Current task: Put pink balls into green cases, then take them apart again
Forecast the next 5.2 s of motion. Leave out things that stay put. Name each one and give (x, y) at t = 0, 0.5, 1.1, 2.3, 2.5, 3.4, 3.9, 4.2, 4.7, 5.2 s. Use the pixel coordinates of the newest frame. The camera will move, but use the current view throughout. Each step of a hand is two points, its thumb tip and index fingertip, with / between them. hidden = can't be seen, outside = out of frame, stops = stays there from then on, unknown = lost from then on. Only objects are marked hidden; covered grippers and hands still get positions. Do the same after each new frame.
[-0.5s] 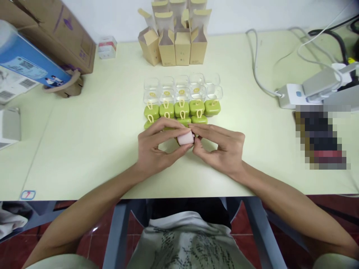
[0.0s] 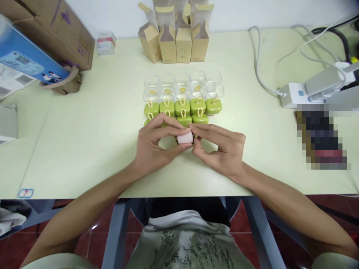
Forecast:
green case with pink ball: (185, 137) (184, 133) (183, 140) (188, 136) (191, 131) (212, 116) (215, 123) stops
left hand: (195, 149)/(190, 133) (190, 150)/(182, 123) (179, 134)/(179, 125) (185, 144)/(184, 126) (179, 133)/(184, 123) (171, 133)/(165, 117) (158, 132)/(149, 123) (157, 132)/(150, 123) (154, 131)/(146, 120) (121, 70)/(132, 71)
right hand: (196, 138)/(184, 132) (190, 146)/(179, 116) (191, 145)/(184, 126) (195, 130)/(188, 124) (195, 131)/(192, 126) (215, 129)/(210, 109) (219, 125)/(211, 118) (220, 123)/(216, 114) (220, 122)/(220, 111) (231, 64)/(231, 55)

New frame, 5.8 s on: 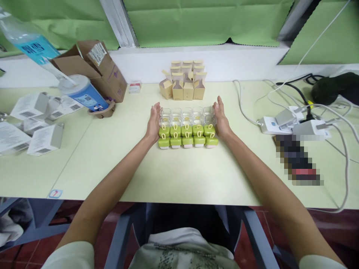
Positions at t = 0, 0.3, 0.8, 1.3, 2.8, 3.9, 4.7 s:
left hand: (150, 104)/(160, 103) (143, 103)/(151, 104) (153, 107)/(150, 110) (156, 119)/(151, 116) (156, 109)/(153, 110) (154, 110)/(146, 120) (154, 114)/(146, 121)
right hand: (217, 104)/(217, 95) (232, 105)/(233, 102) (227, 107)/(234, 106) (221, 116)/(225, 113) (219, 112)/(221, 110) (221, 115)/(230, 121) (220, 109)/(223, 109)

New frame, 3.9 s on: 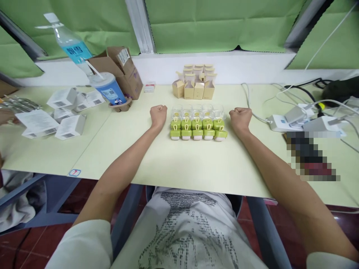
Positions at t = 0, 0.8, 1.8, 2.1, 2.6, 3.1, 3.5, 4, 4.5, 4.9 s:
green case with pink ball: (176, 126) (176, 126) (176, 126) (176, 126) (176, 126) (176, 126) (177, 124) (173, 115) (176, 101) (176, 103)
left hand: (168, 105)/(160, 113) (167, 109)/(160, 114) (168, 109)/(160, 114) (170, 105)/(162, 112) (171, 108)/(165, 106) (171, 107)/(166, 106) (178, 110)/(173, 111) (176, 110)/(170, 111) (178, 96)/(174, 95) (182, 100)/(176, 99)
right hand: (231, 113)/(240, 118) (231, 107)/(233, 107) (231, 103)/(228, 111) (228, 108)/(227, 109) (225, 111)/(226, 108) (229, 107)/(230, 107) (235, 105)/(233, 106) (233, 106)/(232, 106) (233, 109)/(230, 108) (232, 110)/(230, 108)

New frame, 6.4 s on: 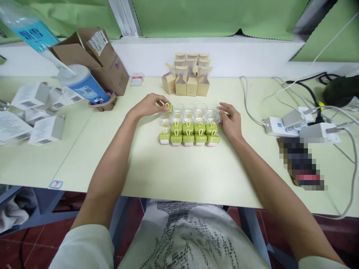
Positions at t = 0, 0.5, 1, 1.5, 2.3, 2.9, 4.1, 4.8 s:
green case with pink ball: (164, 138) (165, 137) (159, 129) (165, 107) (166, 115) stops
left hand: (171, 111)/(170, 106) (162, 140)/(161, 131) (159, 138)/(161, 125) (157, 111)/(161, 102) (163, 121)/(166, 110) (163, 122)/(166, 113) (167, 122)/(172, 103) (167, 121)/(172, 103)
right hand: (218, 110)/(218, 105) (221, 110)/(221, 109) (224, 112)/(223, 110) (225, 113)/(225, 110) (224, 114)/(222, 113) stops

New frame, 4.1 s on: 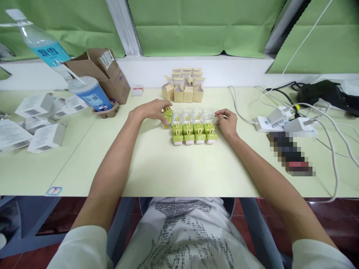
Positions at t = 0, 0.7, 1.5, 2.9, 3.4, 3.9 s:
green case with pink ball: (177, 129) (177, 129) (177, 129) (179, 113) (177, 107) (178, 111)
left hand: (167, 124)/(172, 108) (168, 123)/(171, 108) (164, 125)/(170, 107) (177, 108)/(177, 107) (176, 103)/(177, 103) (177, 105)/(179, 107)

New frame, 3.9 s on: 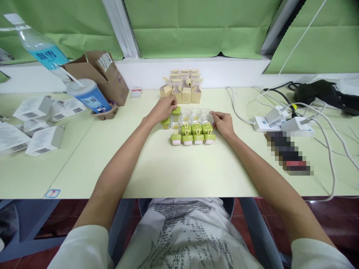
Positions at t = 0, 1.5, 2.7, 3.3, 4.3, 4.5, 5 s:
green case with pink ball: (176, 139) (176, 139) (176, 130) (176, 117) (176, 121) stops
left hand: (176, 107)/(178, 108) (176, 112)/(178, 113) (172, 135)/(176, 125) (176, 122)/(175, 116) (177, 124)/(171, 122) (175, 123)/(171, 121) (164, 124)/(162, 119)

